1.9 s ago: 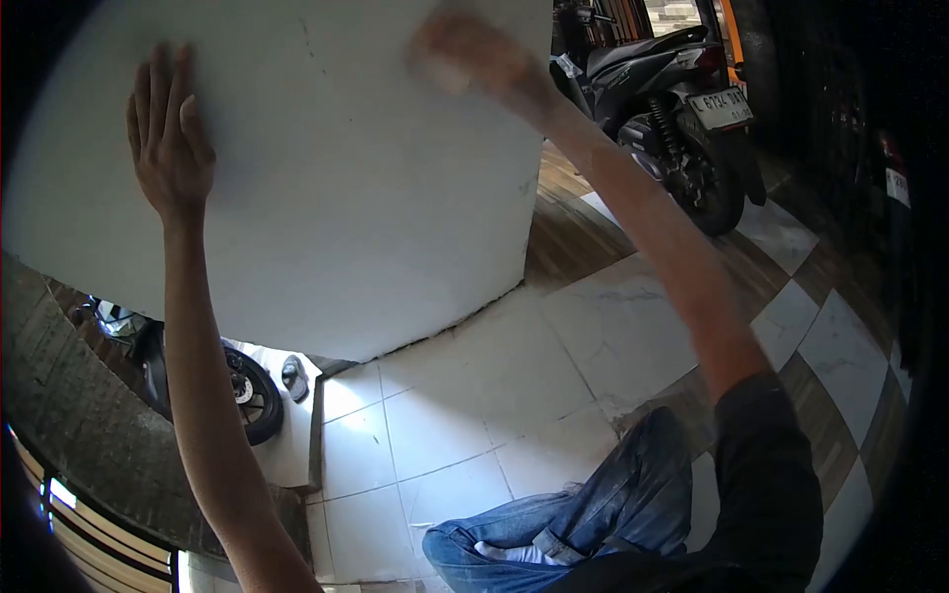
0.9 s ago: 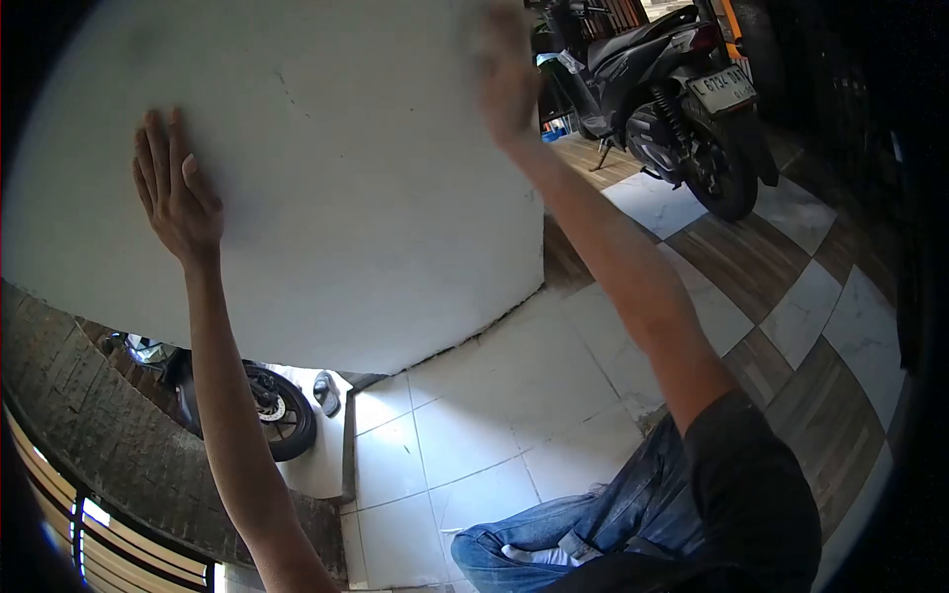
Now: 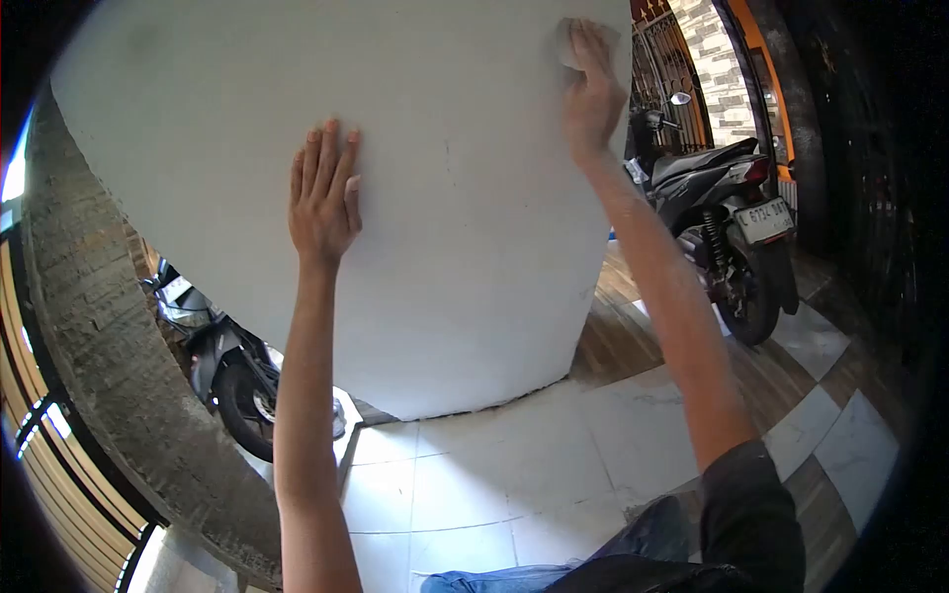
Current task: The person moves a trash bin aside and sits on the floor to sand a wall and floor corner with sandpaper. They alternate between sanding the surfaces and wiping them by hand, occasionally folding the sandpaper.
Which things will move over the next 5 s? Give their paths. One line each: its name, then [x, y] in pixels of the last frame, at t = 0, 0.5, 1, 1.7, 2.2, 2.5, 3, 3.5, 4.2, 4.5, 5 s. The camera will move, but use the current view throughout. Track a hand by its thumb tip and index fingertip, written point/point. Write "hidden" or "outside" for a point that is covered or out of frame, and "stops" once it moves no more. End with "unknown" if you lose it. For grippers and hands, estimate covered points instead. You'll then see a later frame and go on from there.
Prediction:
folded reddish-brown sandpaper: [578, 44] [494, 29] [491, 76] [443, 50] [478, 92] [500, 87] [539, 70] [529, 65] [498, 92] [495, 119] [488, 83]
right hand: [524, 95]/[499, 63] [507, 13]/outside [508, 78]/[474, 62] [466, 50]/[434, 33] [507, 54]/[483, 30] [520, 54]/[507, 15] [496, 114]/[482, 72] [536, 93]/[494, 78] [516, 92]/[474, 67] [530, 103]/[476, 91] [483, 64]/[468, 31]

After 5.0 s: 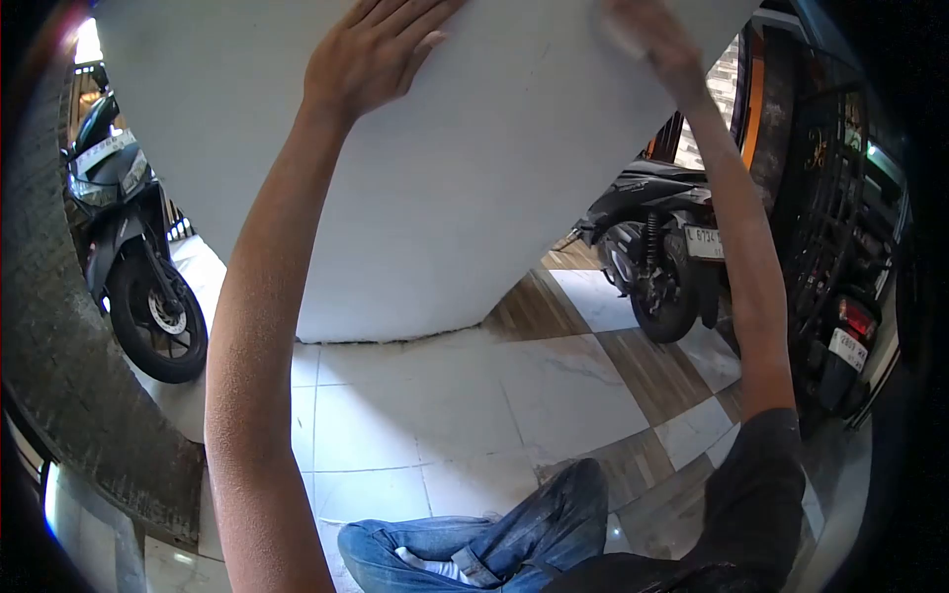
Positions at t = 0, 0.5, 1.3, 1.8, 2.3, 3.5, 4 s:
folded reddish-brown sandpaper: [626, 27] [693, 20] [684, 23] [702, 26] [738, 22] hidden hidden
right hand: [639, 12]/outside outside [702, 22]/outside [712, 23]/[719, 1] [717, 34]/[718, 3] outside outside

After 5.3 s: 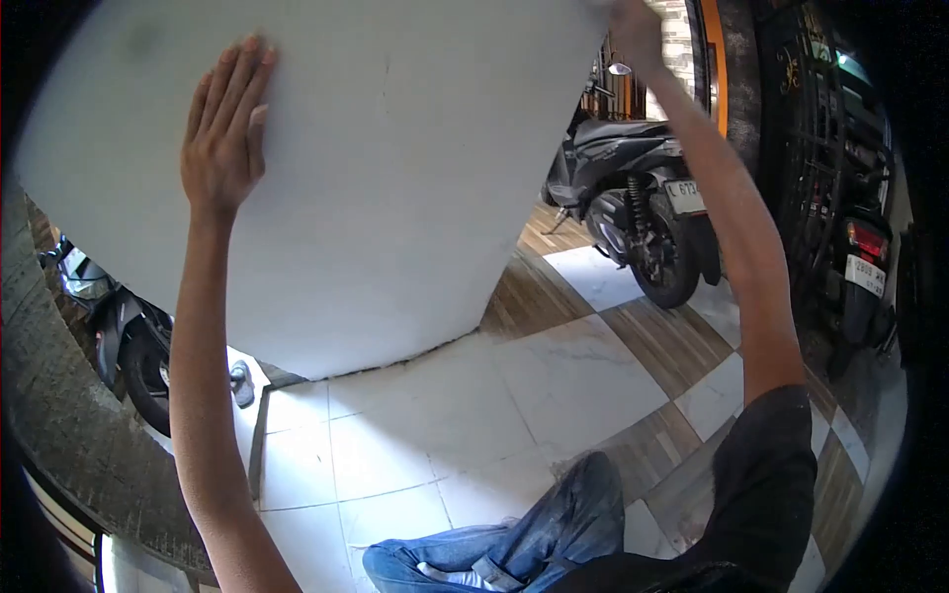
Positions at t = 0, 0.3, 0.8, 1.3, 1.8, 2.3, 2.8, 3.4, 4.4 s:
folded reddish-brown sandpaper: [605, 7] [558, 37] [578, 64] [564, 394] [458, 466] [445, 479] [457, 481] [457, 482] [500, 496]
left hand: [259, 98]/[273, 51] [261, 98]/[275, 49] [261, 107]/[265, 51] [436, 391]/[425, 347] [445, 479]/[440, 472] [439, 488]/[433, 487] [450, 489]/[444, 489] [451, 491]/[446, 491] [489, 501]/[482, 500]
right hand: [590, 2]/outside [573, 28]/outside [583, 77]/[567, 58] [569, 394]/[567, 380] [482, 472]/[476, 458] [518, 507]/[507, 476] [543, 473]/[525, 483] [531, 493]/[524, 491] [502, 494]/[499, 483]

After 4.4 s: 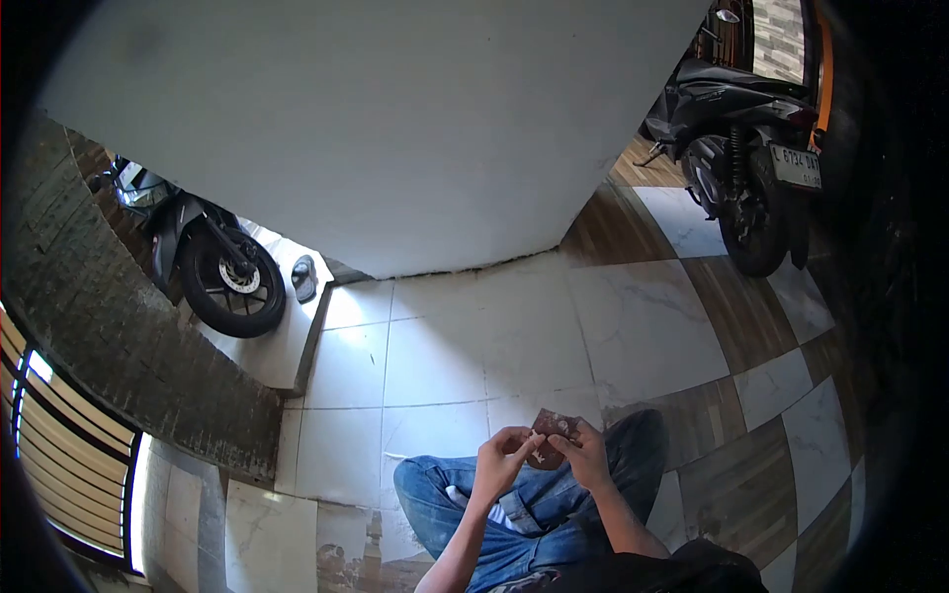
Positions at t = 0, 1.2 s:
folded reddish-brown sandpaper: [552, 436] outside
right hand: [554, 434]/[554, 420] [583, 8]/outside

